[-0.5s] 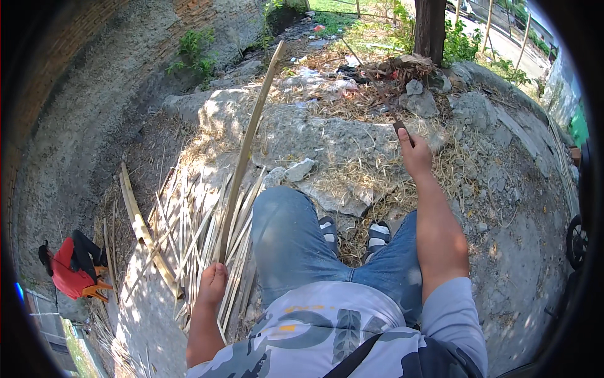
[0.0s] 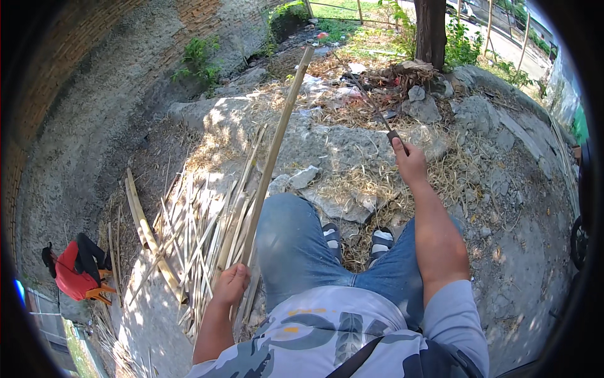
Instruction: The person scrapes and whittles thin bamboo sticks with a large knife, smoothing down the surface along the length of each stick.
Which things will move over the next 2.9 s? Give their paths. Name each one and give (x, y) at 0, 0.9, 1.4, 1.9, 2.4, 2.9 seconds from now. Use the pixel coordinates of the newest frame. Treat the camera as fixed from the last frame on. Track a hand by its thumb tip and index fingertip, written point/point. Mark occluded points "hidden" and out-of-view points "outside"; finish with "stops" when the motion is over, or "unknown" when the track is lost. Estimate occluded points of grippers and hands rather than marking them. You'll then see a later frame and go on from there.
thin bamboo stick: (273, 156) (290, 147) (303, 153) (305, 149) (305, 163) (304, 179)
large knife with brown handle: (374, 107) (291, 191) (275, 204) (270, 196) (284, 183) (318, 138)
left hand: (241, 264)/(249, 277) (278, 239)/(273, 247) (276, 238)/(270, 250) (274, 240)/(269, 252) (268, 257)/(269, 268) (261, 268)/(264, 275)
right hand: (394, 139)/(399, 158) (342, 199)/(357, 183) (322, 207)/(338, 188) (320, 200)/(338, 183) (332, 193)/(350, 179) (358, 165)/(375, 160)

